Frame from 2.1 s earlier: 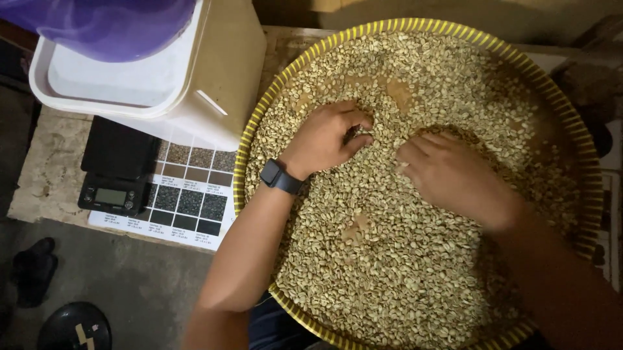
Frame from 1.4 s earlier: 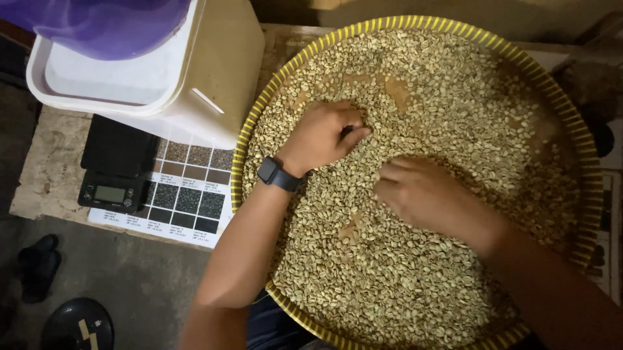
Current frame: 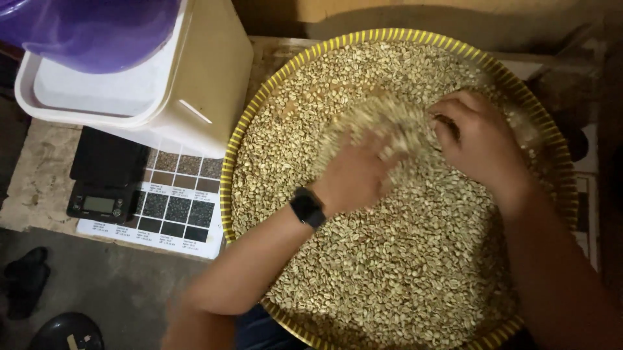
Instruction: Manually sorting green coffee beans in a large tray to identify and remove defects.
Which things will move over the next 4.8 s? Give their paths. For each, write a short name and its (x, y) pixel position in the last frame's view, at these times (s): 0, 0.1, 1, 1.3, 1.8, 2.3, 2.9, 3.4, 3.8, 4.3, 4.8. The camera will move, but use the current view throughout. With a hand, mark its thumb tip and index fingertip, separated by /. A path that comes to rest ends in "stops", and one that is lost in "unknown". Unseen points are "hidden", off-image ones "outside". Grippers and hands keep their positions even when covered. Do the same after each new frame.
left hand: (398, 182)/(413, 153) (386, 161)/(389, 121) (343, 114)/(343, 96) (342, 114)/(339, 94) (376, 139)/(365, 96) (431, 272)/(462, 226) (352, 142)/(353, 132) (357, 139)/(348, 134) (355, 144)/(351, 134) (356, 140)/(355, 125) (356, 139)/(359, 123)
right hand: (438, 124)/(431, 108) (433, 123)/(430, 101) (328, 257)/(308, 200) (323, 248)/(297, 221) (402, 137)/(403, 113) (416, 129)/(415, 104) (419, 138)/(418, 128) (385, 161)/(378, 143) (382, 161)/(381, 156) (375, 165)/(374, 157) (404, 150)/(400, 138)

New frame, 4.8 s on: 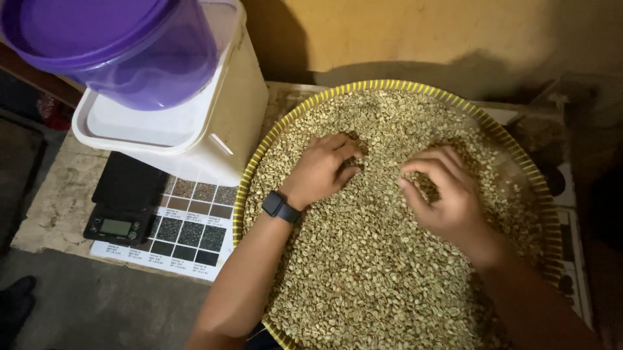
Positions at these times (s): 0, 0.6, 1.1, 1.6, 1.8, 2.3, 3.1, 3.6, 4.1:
single pale coffee bean: (400, 179) (403, 175) (423, 164) (395, 176) (392, 174) hidden hidden hidden hidden
left hand: (360, 172)/(362, 158) (361, 175)/(360, 162) (368, 175)/(366, 163) (391, 187)/(394, 171) (387, 181)/(393, 170) (362, 153)/(365, 144) (367, 162)/(370, 154) (366, 164)/(371, 158) (371, 171)/(378, 166)
right hand: (403, 182)/(399, 171) (407, 178)/(402, 171) (429, 164)/(425, 158) (404, 176)/(399, 174) (404, 175)/(396, 174) (382, 202)/(381, 198) (382, 201)/(386, 199) (390, 195)/(390, 197) (396, 186)/(392, 182)

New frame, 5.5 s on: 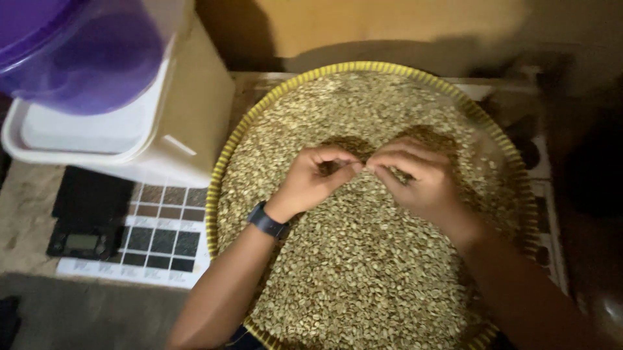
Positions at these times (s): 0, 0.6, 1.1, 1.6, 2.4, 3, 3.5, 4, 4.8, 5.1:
single pale coffee bean: hidden hidden hidden hidden hidden (415, 152) (417, 152) (456, 125) (477, 110) (450, 132)
left hand: (361, 168)/(365, 163) (346, 161)/(349, 161) (337, 173)/(342, 170) (335, 172)/(340, 169) (350, 195)/(355, 193) (353, 199)/(354, 190) (356, 198)/(357, 188) (356, 195)/(357, 189) (357, 187)/(356, 194) (358, 188)/(358, 192)
right hand: (372, 163)/(368, 162) (530, 93)/(539, 77) (364, 187)/(361, 188) (361, 197)/(364, 194) (380, 177)/(374, 178) (422, 155)/(418, 151) (426, 155)/(418, 152) (453, 128)/(452, 124) (481, 109)/(494, 107) (446, 135)/(465, 133)

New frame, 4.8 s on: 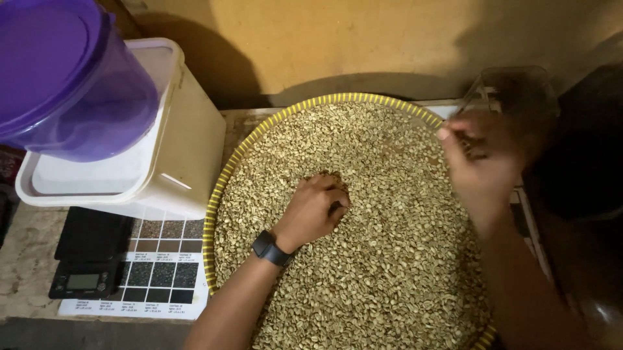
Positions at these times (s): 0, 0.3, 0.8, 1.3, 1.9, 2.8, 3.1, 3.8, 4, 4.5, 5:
single pale coffee bean: (441, 129) (417, 151) hidden hidden hidden hidden hidden hidden hidden hidden hidden
single pale coffee bean: hidden hidden hidden (350, 186) (372, 190) hidden hidden hidden hidden hidden hidden
left hand: (345, 207)/(344, 214) (345, 208)/(346, 211) (349, 196)/(349, 199) (350, 188)/(354, 185) (351, 192)/(354, 186) (345, 199)/(346, 199) (342, 208)/(341, 199) (333, 201)/(333, 188) (331, 199)/(331, 188) (353, 210)/(355, 203) (356, 203)/(360, 197)
right hand: (444, 128)/(455, 126) (415, 154)/(430, 151) (500, 107)/(513, 99) (362, 194)/(353, 189) (377, 192)/(374, 185) (475, 115)/(467, 117) (372, 171)/(369, 165) (363, 175)/(360, 170) (389, 142)/(389, 144) (499, 113)/(507, 110) (440, 126)/(446, 124)

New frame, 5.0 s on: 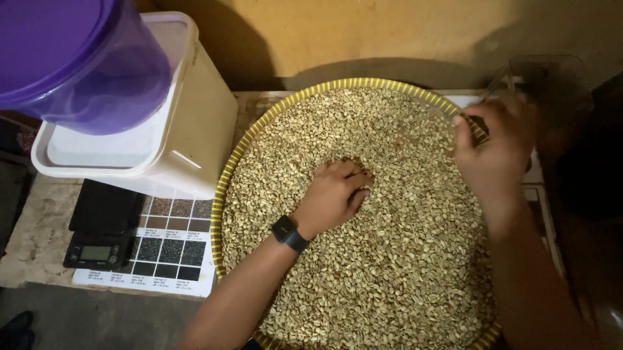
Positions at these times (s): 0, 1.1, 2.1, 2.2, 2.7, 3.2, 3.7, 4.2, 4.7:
left hand: (368, 193)/(372, 187) (374, 193)/(372, 186) (381, 187)/(377, 181) (377, 187)/(381, 186) (377, 198)/(375, 189) (388, 199)/(383, 188) (378, 199)/(376, 183) (328, 155)/(321, 131) (339, 163)/(334, 140)
right hand: (462, 117)/(469, 115) (411, 144)/(417, 137) (431, 135)/(430, 141) (497, 101)/(498, 118) (382, 170)/(378, 160) (301, 248)/(301, 218) (315, 227)/(313, 188) (369, 169)/(375, 131) (333, 226)/(335, 210)

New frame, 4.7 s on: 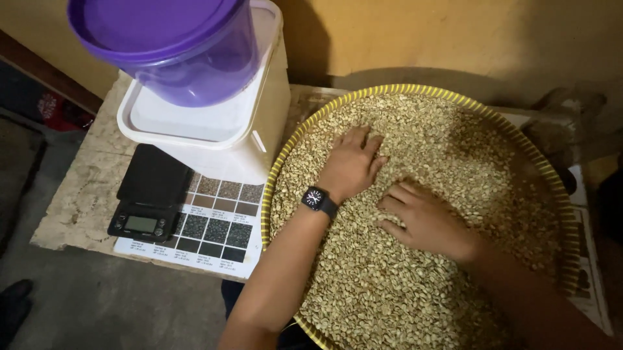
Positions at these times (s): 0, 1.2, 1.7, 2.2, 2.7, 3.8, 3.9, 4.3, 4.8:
left hand: (387, 162)/(382, 140) (381, 167)/(381, 157) (377, 161)/(377, 153) (371, 160)/(372, 150) (362, 149)/(364, 142) (365, 148)/(366, 143) (366, 148)/(364, 141) (391, 166)/(378, 138) (464, 281)/(473, 227)
right hand: (376, 222)/(378, 207) (392, 236)/(388, 236) (362, 259)/(354, 232) (390, 212)/(388, 199) (409, 176)/(415, 142) (389, 222)/(393, 214) (407, 219)/(410, 210) (430, 210)/(428, 196) (457, 182)/(455, 169)

